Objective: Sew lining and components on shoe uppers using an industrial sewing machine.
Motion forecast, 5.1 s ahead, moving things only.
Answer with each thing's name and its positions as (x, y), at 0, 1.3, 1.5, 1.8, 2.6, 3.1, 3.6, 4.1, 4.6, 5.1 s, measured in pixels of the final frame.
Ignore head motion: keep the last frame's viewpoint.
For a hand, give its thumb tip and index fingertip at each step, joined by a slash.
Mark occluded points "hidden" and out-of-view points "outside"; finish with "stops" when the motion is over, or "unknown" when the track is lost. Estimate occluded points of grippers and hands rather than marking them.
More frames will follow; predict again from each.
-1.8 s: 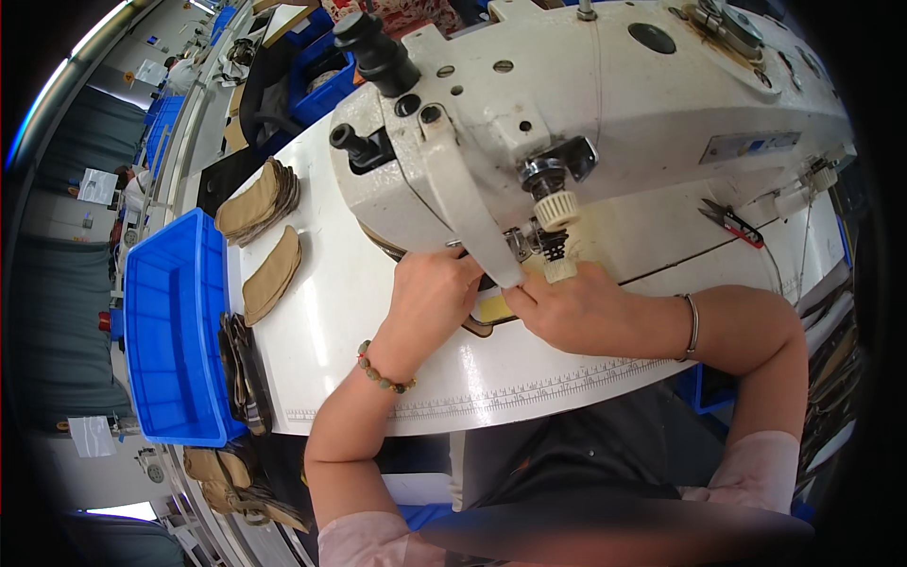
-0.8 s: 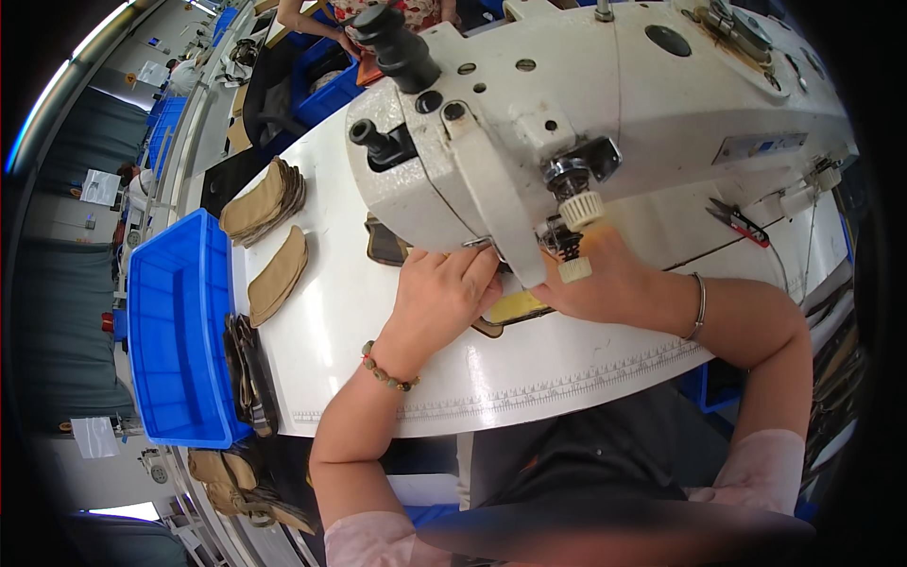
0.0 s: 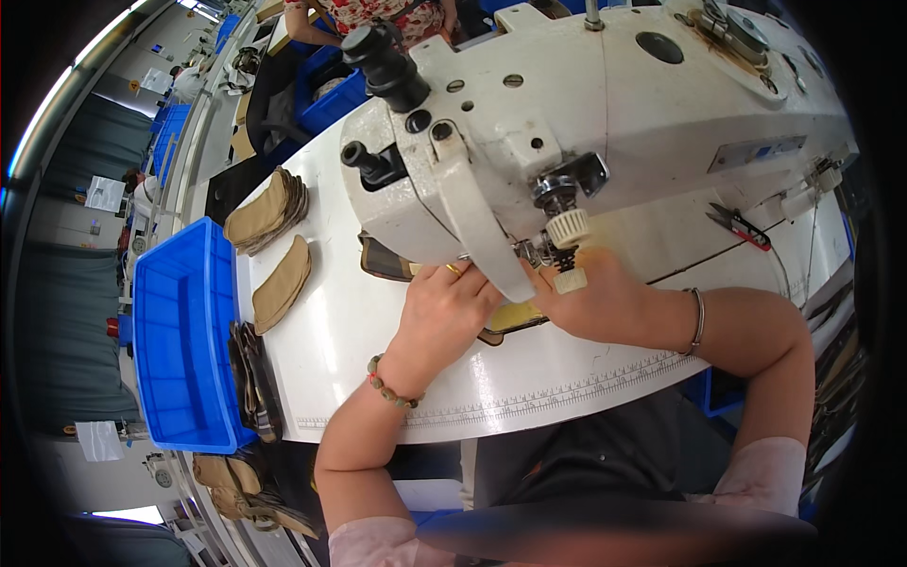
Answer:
plaid fabric upper with tan lining: (394, 261) (395, 279) (394, 280) (389, 283) (388, 280) (386, 279) (382, 269) (474, 313) (802, 337) (835, 389)
left hand: (487, 294)/(505, 269) (487, 295)/(497, 269) (485, 295)/(493, 270) (480, 288)/(493, 268) (488, 283)/(500, 263) (488, 277)/(494, 261) (471, 271)/(483, 261) (494, 366)/(518, 359) (565, 385)/(568, 367) (557, 370)/(568, 352)
right hand: (550, 301)/(554, 297) (535, 284)/(557, 296) (535, 283)/(557, 295) (538, 282)/(559, 296) (552, 305)/(559, 304) (555, 305)/(561, 301) (557, 304)/(562, 301) (514, 295)/(509, 277) (796, 386)/(817, 355) unknown

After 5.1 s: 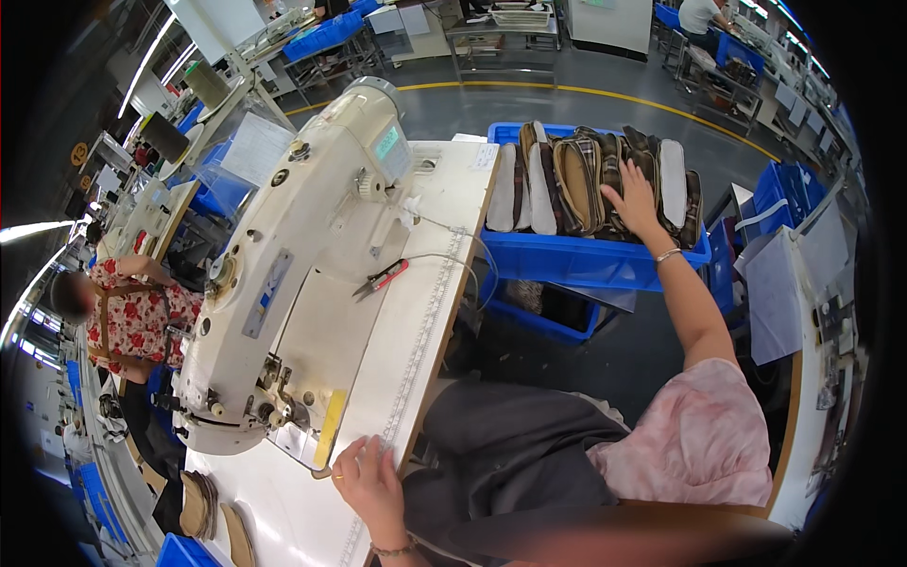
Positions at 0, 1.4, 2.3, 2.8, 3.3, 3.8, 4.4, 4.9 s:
tan oval lining piece: (238, 537) (290, 494) (294, 474) stops
dark plaid zippered fabric upper: outside outside outside (328, 505) (387, 503) (369, 506) (357, 522) (364, 505)
left hand: (386, 456)/(374, 443) (309, 488)/(301, 490) outside (341, 520)/(322, 510) (361, 493)/(373, 504) (332, 496)/(346, 507) (307, 498)/(329, 508) (265, 553)/(278, 531)
right hand: (602, 189)/(621, 158) (364, 474)/(328, 477) (368, 459)/(329, 449) (340, 480)/(350, 478) (374, 493)/(375, 491) (354, 489)/(364, 485) (350, 484)/(354, 486) (350, 468)/(350, 466)

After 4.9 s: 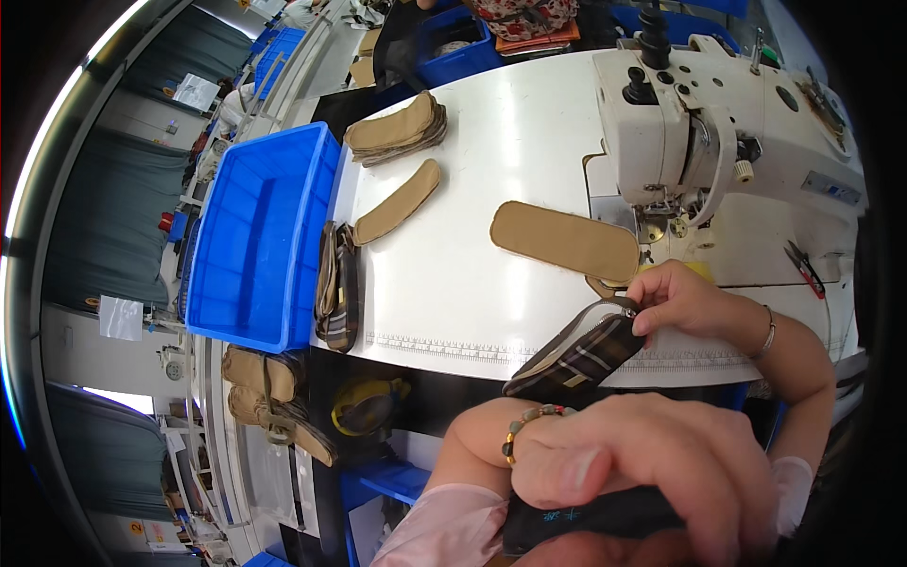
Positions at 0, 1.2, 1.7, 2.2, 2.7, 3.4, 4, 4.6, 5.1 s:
tan oval lining piece: (565, 241) (565, 241) (565, 241) (565, 241) (566, 242) hidden hidden (501, 257) (503, 254)
dark plaid zippered fabric upper: (578, 354) (579, 359) (598, 348) (586, 373) (532, 347) (561, 290) (559, 289) (562, 301) (564, 301)
left hand: (624, 475)/(738, 545) (716, 515)/(753, 511) (617, 295)/(608, 314) (599, 323)/(599, 334) (547, 311)/(546, 308) (609, 255)/(609, 251) stops
right hand: (629, 329)/(624, 321) (637, 329)/(632, 318) (618, 334)/(624, 323) (618, 364)/(621, 366) (627, 294)/(626, 271) (634, 315)/(632, 293) (637, 298)/(638, 287) (641, 314)/(633, 292) (641, 315)/(632, 292)

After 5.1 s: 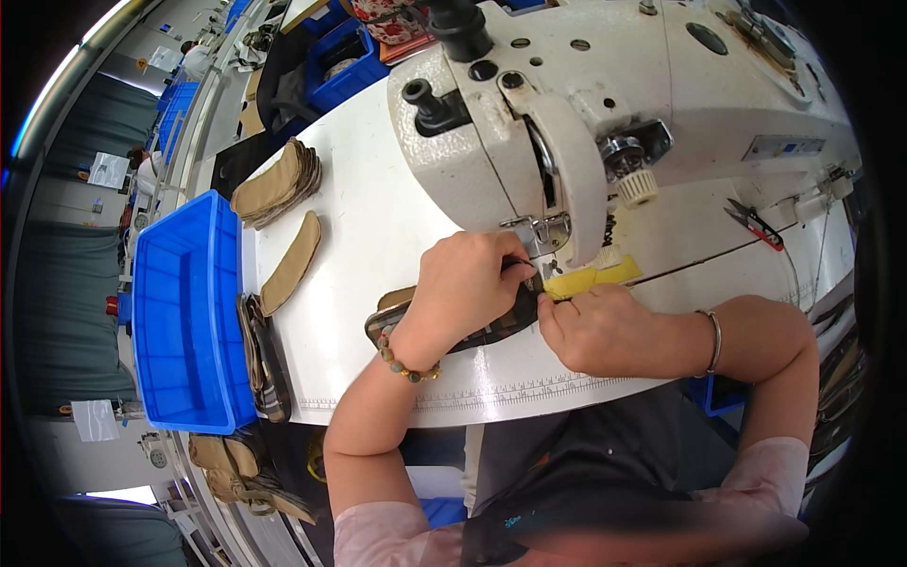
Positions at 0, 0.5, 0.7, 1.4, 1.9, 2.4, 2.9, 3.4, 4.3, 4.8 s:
tan oval lining piece: (398, 299) (398, 289) (402, 264) (401, 244) (412, 237) (399, 246) (395, 247) (395, 263) hidden hidden
dark plaid zippered fabric upper: (479, 327) (476, 309) (478, 285) (470, 270) (417, 272) (406, 273) (397, 277) (398, 289) (474, 326) (474, 320)
left hand: (522, 269)/(514, 261) (521, 246)/(510, 238) (515, 220)/(520, 198) (503, 203)/(509, 179) (514, 256)/(524, 234) (517, 246)/(522, 229) (519, 255)/(526, 222) (520, 249)/(524, 217) (518, 239)/(498, 234) (526, 241)/(501, 227)
right hand: (565, 325)/(549, 303) (567, 307)/(543, 278) (576, 281)/(551, 245) (583, 266)/(550, 235) (554, 242)/(534, 230) (557, 242)/(538, 234) (574, 282)/(544, 247) (579, 275)/(550, 240) (562, 297)/(532, 262) (560, 292)/(537, 261)

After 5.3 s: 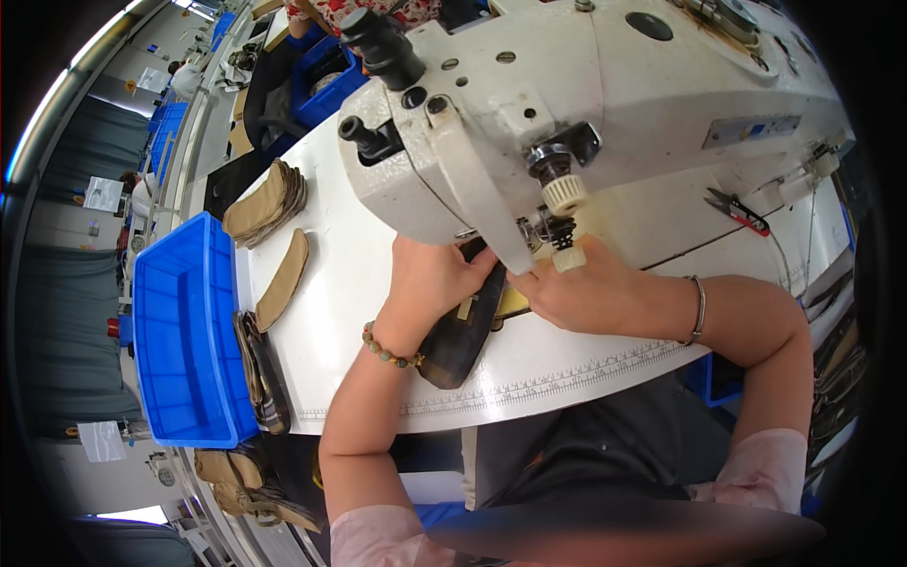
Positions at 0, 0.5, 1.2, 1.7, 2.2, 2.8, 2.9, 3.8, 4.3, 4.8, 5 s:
tan oval lining piece: hidden (451, 357) (466, 364) (470, 366) (472, 376) hidden hidden hidden hidden hidden hidden
dark plaid zippered fabric upper: (463, 327) (487, 327) (499, 328) (496, 328) (499, 329) (513, 330) (512, 326) (508, 284) (487, 270) (501, 261) (502, 258)
left hand: (510, 245)/(479, 230) (498, 244)/(471, 228) (501, 244)/(471, 229) (489, 246)/(468, 234) (484, 284)/(490, 254) (505, 319)/(526, 278) (502, 315)/(521, 273) (510, 357)/(523, 309) (511, 319)/(524, 279) (501, 329)/(514, 287) (507, 323)/(518, 291)
right hand: (542, 289)/(517, 259) (542, 287)/(541, 282) (540, 299)/(544, 294) (545, 320)/(552, 308) (539, 351)/(545, 342) (550, 363)/(563, 354) (547, 355)/(558, 345) (552, 372)/(560, 352) (546, 338)/(547, 319) (551, 347)/(544, 319) (553, 354)/(548, 327)

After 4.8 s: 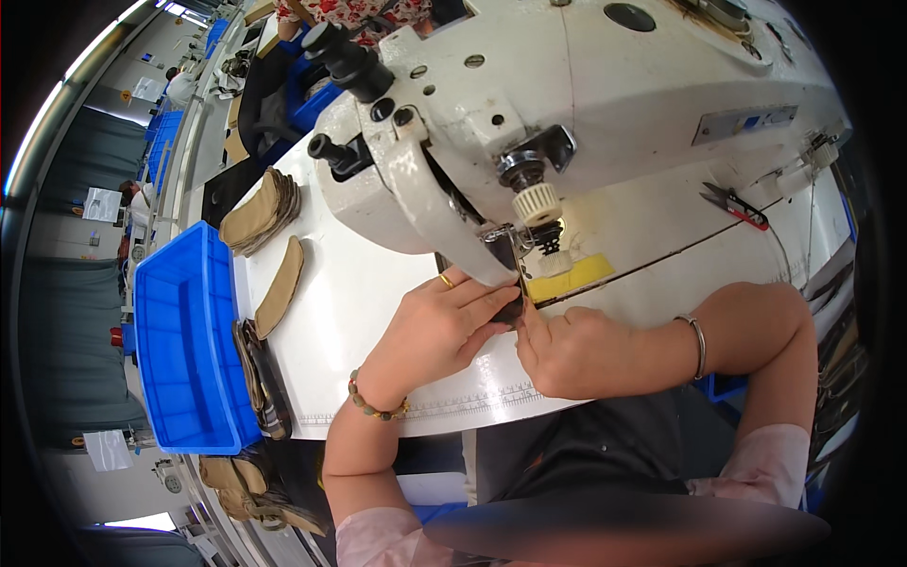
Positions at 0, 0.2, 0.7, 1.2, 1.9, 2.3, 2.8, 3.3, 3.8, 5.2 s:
left hand: (497, 332)/(508, 290) (503, 326)/(513, 293) (504, 292)/(507, 263) (493, 275)/(491, 250) (467, 261)/(474, 238) (473, 264)/(478, 246) (462, 275)/(469, 247) (490, 278)/(497, 249) (490, 273)/(497, 252) (488, 251)/(487, 239)
right hand: (547, 349)/(540, 321) (550, 356)/(544, 328) (538, 321)/(537, 300) (535, 302)/(529, 287) (520, 252)/(514, 241) (538, 257)/(527, 248) (535, 258)/(532, 258) (541, 274)/(541, 271) (545, 306)/(526, 280) (539, 290)/(510, 259)

